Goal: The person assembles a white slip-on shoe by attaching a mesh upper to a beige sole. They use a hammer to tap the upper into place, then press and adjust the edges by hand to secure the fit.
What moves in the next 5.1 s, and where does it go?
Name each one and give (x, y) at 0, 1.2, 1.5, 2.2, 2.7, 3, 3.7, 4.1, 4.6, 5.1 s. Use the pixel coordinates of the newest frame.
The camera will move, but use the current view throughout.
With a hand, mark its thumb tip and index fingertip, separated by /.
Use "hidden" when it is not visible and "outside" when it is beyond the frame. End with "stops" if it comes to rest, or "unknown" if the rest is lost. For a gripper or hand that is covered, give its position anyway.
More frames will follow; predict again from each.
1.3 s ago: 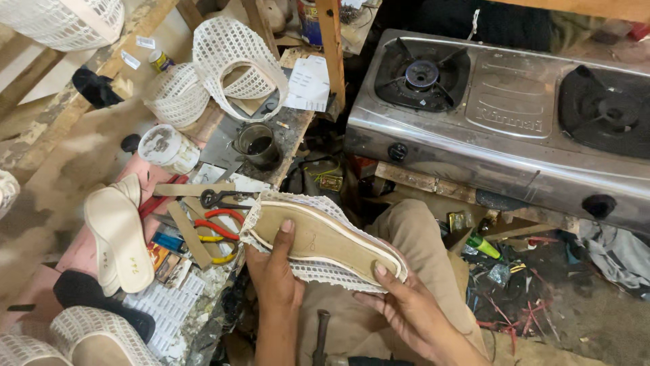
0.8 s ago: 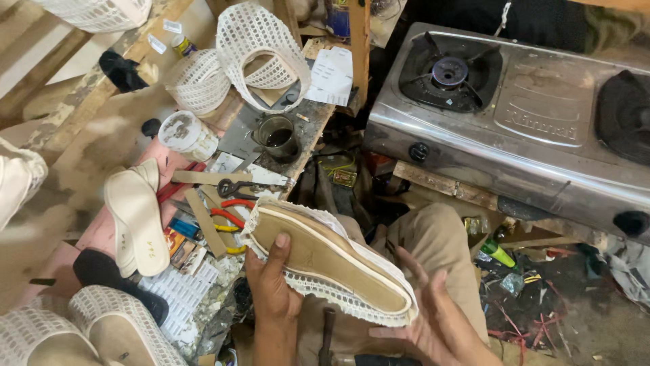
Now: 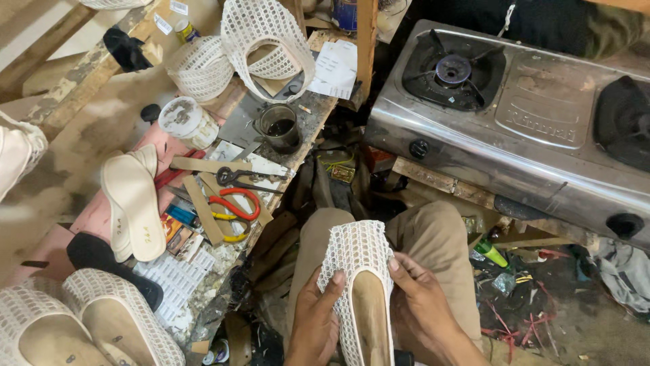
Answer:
white mesh shoe with beige sole: (362, 295) (349, 234) (330, 270) (310, 265) (300, 270) (324, 257) (314, 264) (325, 262) (312, 225) (324, 252)
black metal pincers: (242, 179) (242, 179) (242, 179) (239, 177) (267, 178) (343, 234) (327, 238) (342, 230) (347, 251) (335, 279)
left hand: (334, 274)/(342, 261) (348, 272)/(351, 261) (368, 308)/(369, 294) (301, 257)/(286, 238) (289, 250)/(279, 227) (322, 240)/(305, 214) (297, 226)/(307, 217) (317, 237)/(310, 218) (299, 256)/(279, 221) (304, 287)/(295, 267)
right hand: (392, 262)/(378, 258) (385, 217)/(377, 222) (367, 266)/(353, 245) (245, 184)/(244, 167) (282, 192)/(290, 181) (339, 248)/(339, 232) (346, 245)/(339, 238) (339, 243)/(346, 230) (339, 263)/(338, 267) (333, 292)/(344, 291)

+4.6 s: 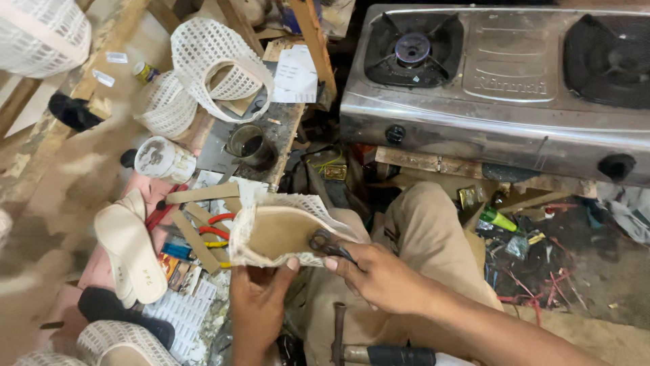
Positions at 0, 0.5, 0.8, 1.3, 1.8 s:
white mesh shoe with beige sole: (300, 232) (322, 255) (335, 247) stops
black metal pincers: (336, 250) (334, 280) (342, 272) (331, 269) (334, 261)
left hand: (292, 265)/(268, 235) (308, 293)/(297, 275) (325, 289)/(309, 263) (319, 276)/(305, 250) (317, 279)/(311, 248)
right hand: (332, 264)/(333, 268) (336, 292)/(348, 289) (362, 287)/(365, 287) (353, 283)/(339, 260) (355, 273)/(346, 263)

